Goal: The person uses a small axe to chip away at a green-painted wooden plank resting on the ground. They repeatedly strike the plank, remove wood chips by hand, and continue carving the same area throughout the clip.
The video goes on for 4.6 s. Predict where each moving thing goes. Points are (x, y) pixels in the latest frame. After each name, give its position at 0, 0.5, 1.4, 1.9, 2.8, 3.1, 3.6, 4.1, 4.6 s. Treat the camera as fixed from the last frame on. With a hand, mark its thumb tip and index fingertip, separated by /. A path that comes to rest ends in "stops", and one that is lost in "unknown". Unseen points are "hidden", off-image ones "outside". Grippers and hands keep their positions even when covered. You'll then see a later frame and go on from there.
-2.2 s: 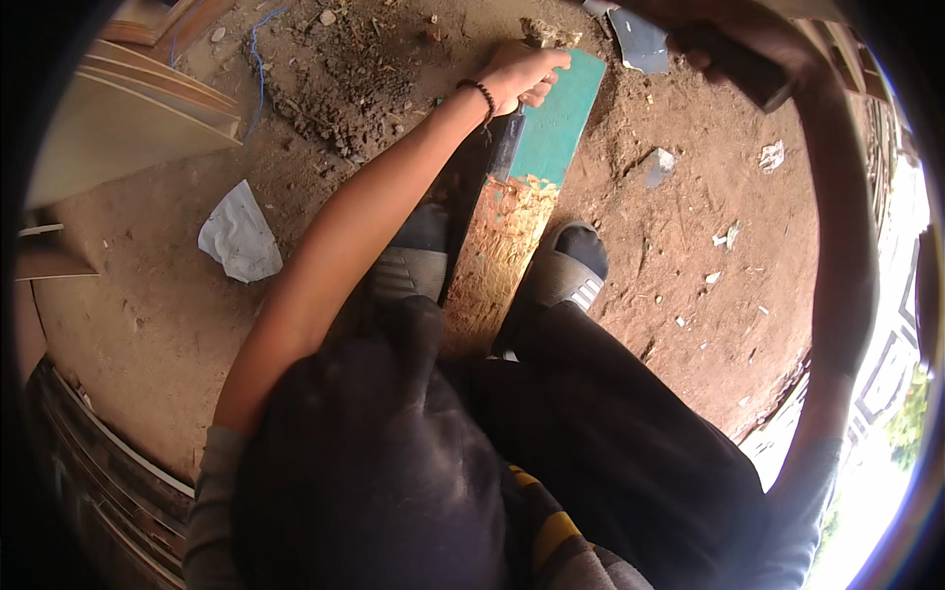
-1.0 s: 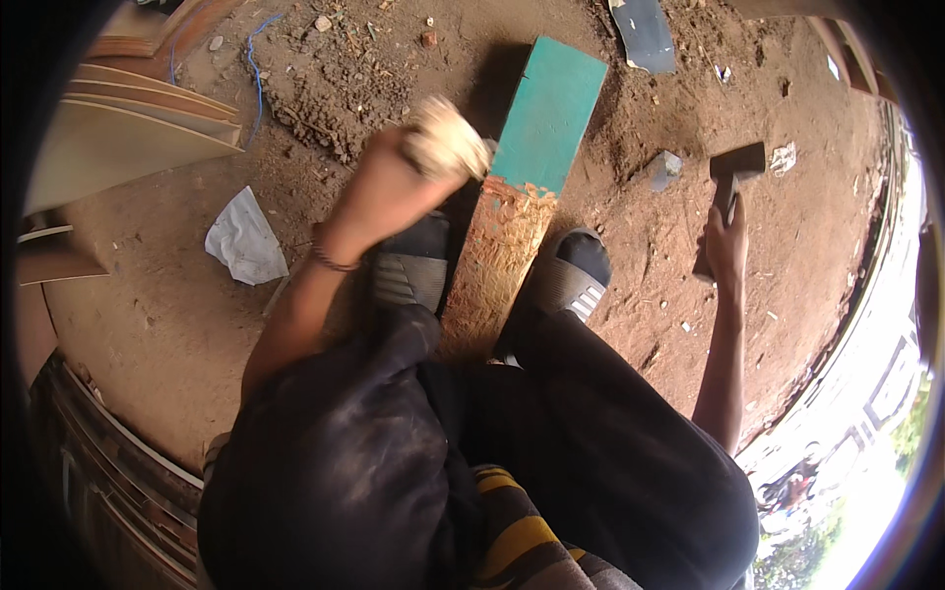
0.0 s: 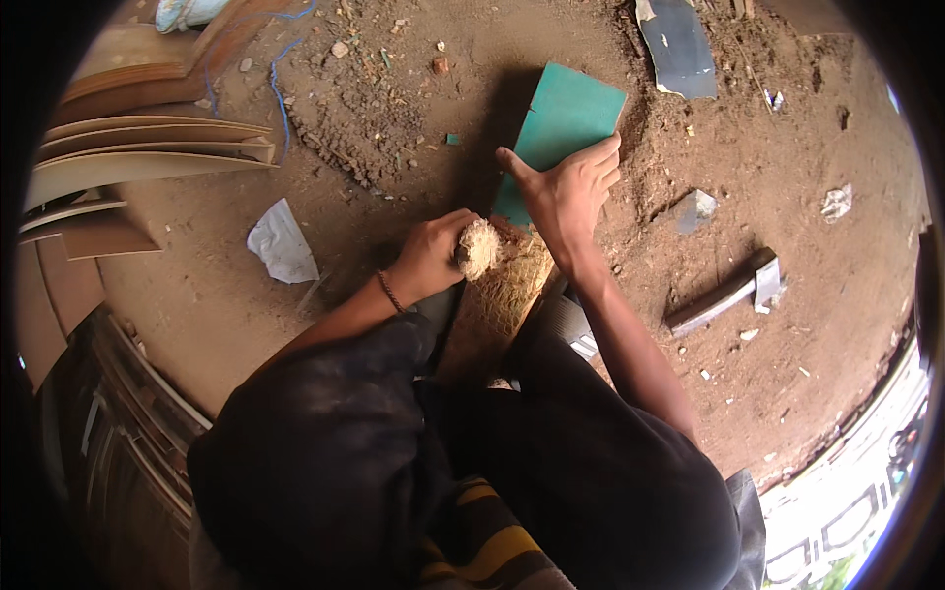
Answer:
small axe with wooden handle: (734, 292) (734, 292) (734, 292) (734, 292) (734, 292) (734, 292) (745, 286) (762, 287) hidden
chisel with frayed wooden handle: (472, 248) (469, 255) (480, 164) (485, 184) (455, 103) (438, 23) (494, 45) (531, 40) (538, 34)
green-painted wooden plank: (524, 229) (512, 231) (528, 152) (534, 147) (528, 140) stops
left hand: (478, 256)/(478, 222) (474, 259)/(473, 225) (472, 171)/(495, 138) (467, 173)/(497, 151) (480, 119)/(485, 96) outside (537, 3)/(514, 18) outside/(552, 13) outside/(549, 13)
right hand: (505, 157)/(618, 137) (497, 159)/(605, 119) (503, 79)/(577, 13) (540, 38)/outside (727, 182)/(753, 178) (721, 289)/(748, 311) (751, 276)/(740, 273) (755, 268)/(751, 274) unknown

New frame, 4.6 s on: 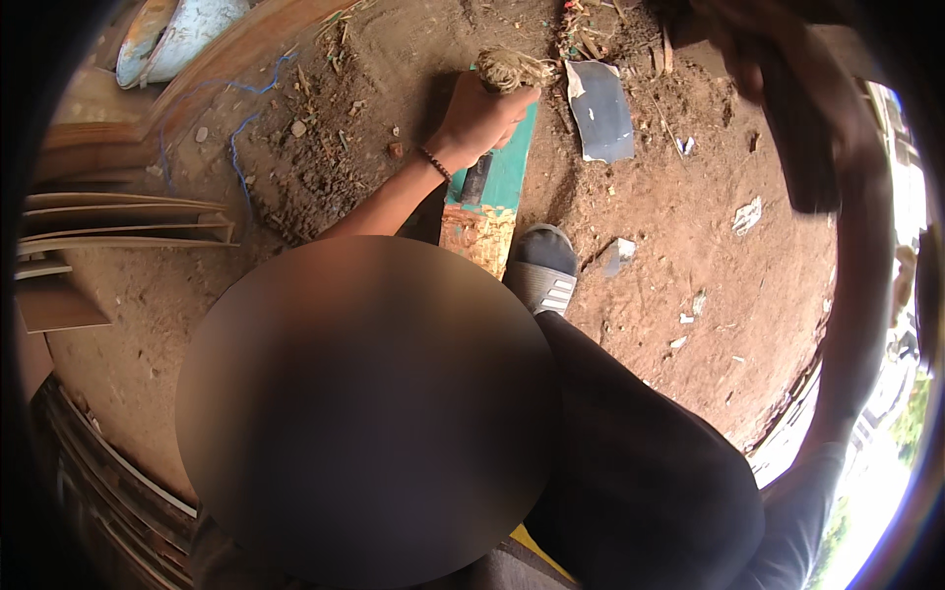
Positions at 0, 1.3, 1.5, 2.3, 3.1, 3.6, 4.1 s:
small axe with wooden handle: (768, 81) (569, 59) (655, 27) (664, 58) (694, 58) (678, 58) (676, 62)
left hand: (537, 90)/(502, 111) (529, 86)/(500, 108) (527, 86)/(498, 106) (548, 96)/(522, 114) stops
right hand: (711, 8)/(694, 18) (544, 19)/(558, 35) outside (625, 20)/(625, 37) outside/(626, 21) outside/(616, 18) (602, 3)/(613, 30)

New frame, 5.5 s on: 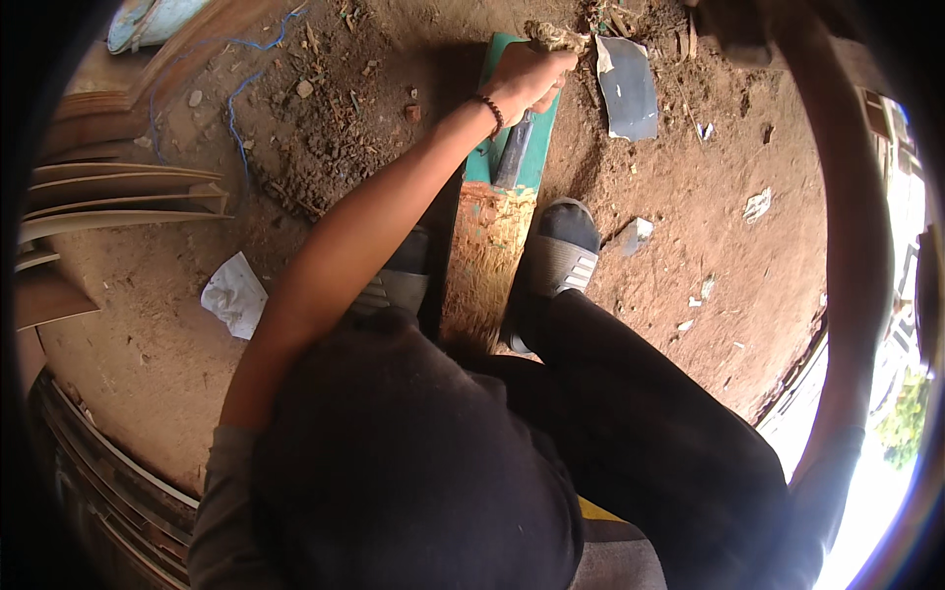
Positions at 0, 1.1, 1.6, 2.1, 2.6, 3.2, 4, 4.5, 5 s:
small axe with wooden handle: (731, 22) (761, 41) (643, 69) (662, 124) (631, 205) (628, 207) (622, 207) (622, 205) (636, 179)
chisel with frayed wooden handle: (527, 109) (528, 118) (527, 115) (458, 105) (512, 122) (493, 210) (479, 235) (486, 102) (434, 123)
left hand: (574, 65)/(548, 79) (580, 78)/(547, 87) (578, 77)/(547, 82) (487, 42)/(459, 58) (564, 81)/(528, 99) (487, 216)/(484, 188) (478, 206)/(494, 198) (506, 133)/(498, 81) (472, 131)/(454, 125)
right hand: outside outside (613, 34)/(613, 55) (641, 87)/(634, 103) (624, 183)/(617, 194) (623, 189)/(614, 197) (615, 197)/(599, 199) (614, 200)/(598, 204) (571, 164)/(591, 154)

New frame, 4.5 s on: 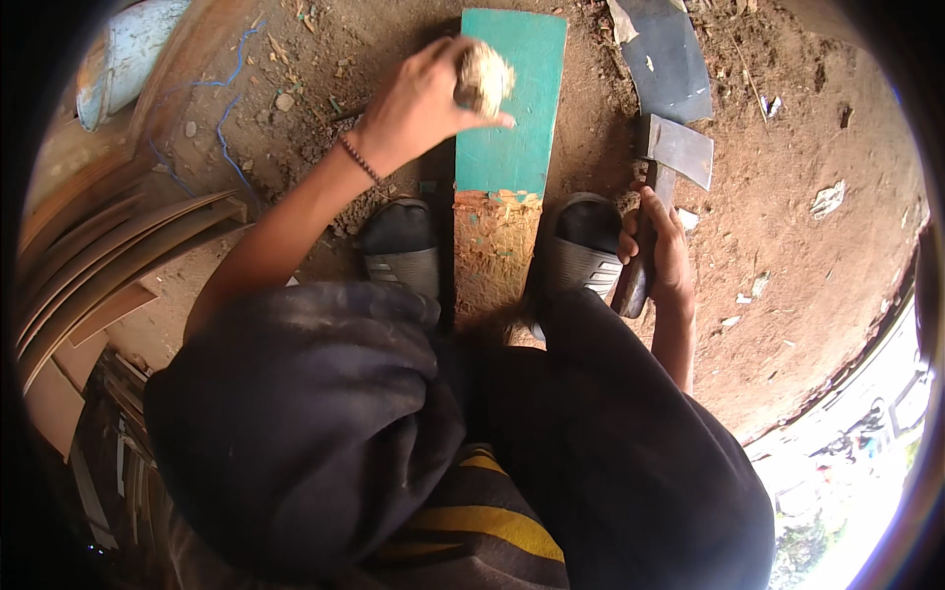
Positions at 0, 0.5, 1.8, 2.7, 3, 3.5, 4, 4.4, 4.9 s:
small axe with wooden handle: (660, 196) (672, 174) (659, 201) hidden (587, 171) (502, 206) (696, 226) (669, 225) (727, 175)
chisel with frayed wooden handle: (478, 86) (424, 116) (437, 94) (470, 89) (438, 88) (445, 111) (474, 255) (409, 93) (440, 58)
left hand: (508, 119)/(491, 57) (466, 121)/(450, 112) (495, 54)/(487, 60) (528, 90)/(532, 63) (514, 65)/(510, 44) (508, 98)/(512, 70) (509, 292)/(485, 287) (457, 34)/(417, 104) outside/(441, 37)
right hand: (649, 190)/(633, 191) (584, 159)/(621, 135) (644, 198)/(640, 201) (877, 359)/(883, 267) (592, 222)/(639, 148) (544, 250)/(587, 177) (647, 227)/(656, 213) (633, 227)/(644, 223) (683, 148)/(688, 139)

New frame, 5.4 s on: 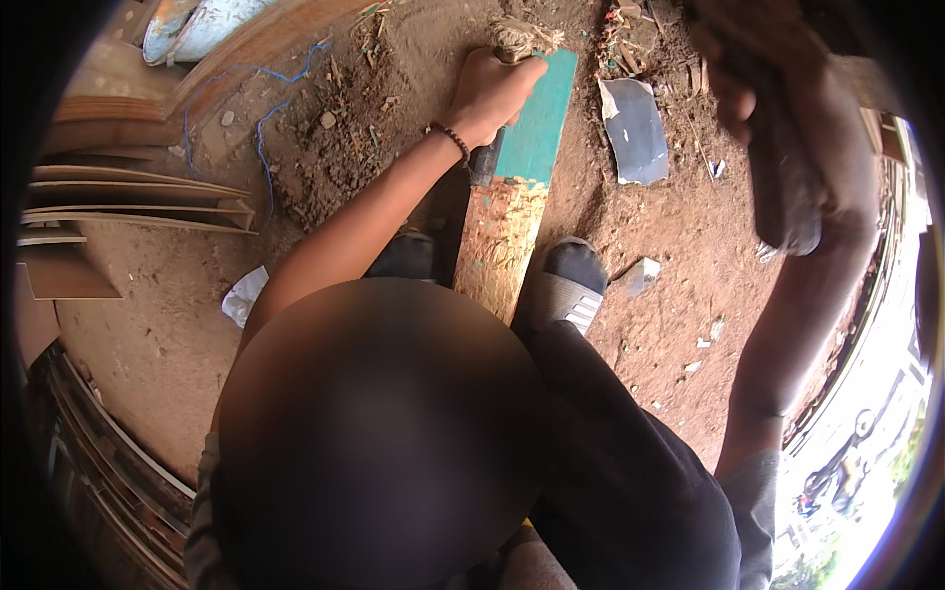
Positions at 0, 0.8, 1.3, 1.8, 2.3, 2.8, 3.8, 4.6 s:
small axe with wooden handle: (760, 103) (708, 38) (699, 25) (728, 19) (726, 15) (698, 25) (690, 227) (695, 218)
chisel with frayed wooden handle: (499, 109) (502, 111) (502, 112) (498, 115) (489, 119) (483, 125) (345, 119) (437, 215)
left hand: (535, 70)/(519, 89) (547, 72)/(520, 86) (541, 75)/(513, 82) (536, 79)/(509, 86) (530, 82)/(502, 92) (525, 88)/(493, 93) (382, 102)/(372, 121) (451, 220)/(445, 199)
right hand: outside/(709, 8) outside outside outside outside outside (692, 221)/(681, 232) (498, 257)/(521, 233)

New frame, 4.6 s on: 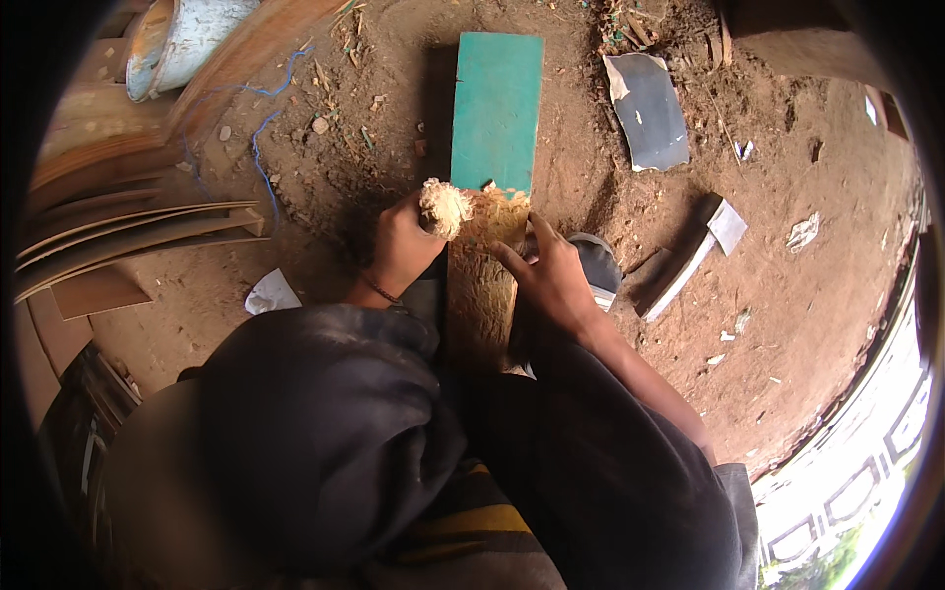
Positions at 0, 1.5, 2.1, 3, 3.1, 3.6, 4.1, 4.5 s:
chisel with frayed wooden handle: (439, 212) (409, 150) (436, 177) (432, 166) (435, 171) (445, 234) (448, 234) (443, 181)
green-painted wooden plank: (490, 199) (478, 142) (487, 149) (485, 146) (485, 149) (488, 179) (483, 205) (469, 215)
left hand: (454, 216)/(445, 195) (424, 161)/(425, 141) (446, 181)/(442, 153) (442, 170)/(443, 120) (444, 176)/(446, 126) (444, 228)/(453, 178) (450, 227)/(455, 190) (457, 200)/(450, 164)
right hand: (504, 252)/(530, 224) (500, 144)/(485, 115) (500, 138)/(504, 135) outside (485, 5)/outside (486, 49)/(518, 39) (500, 59)/(516, 34) (494, 215)/(489, 190)

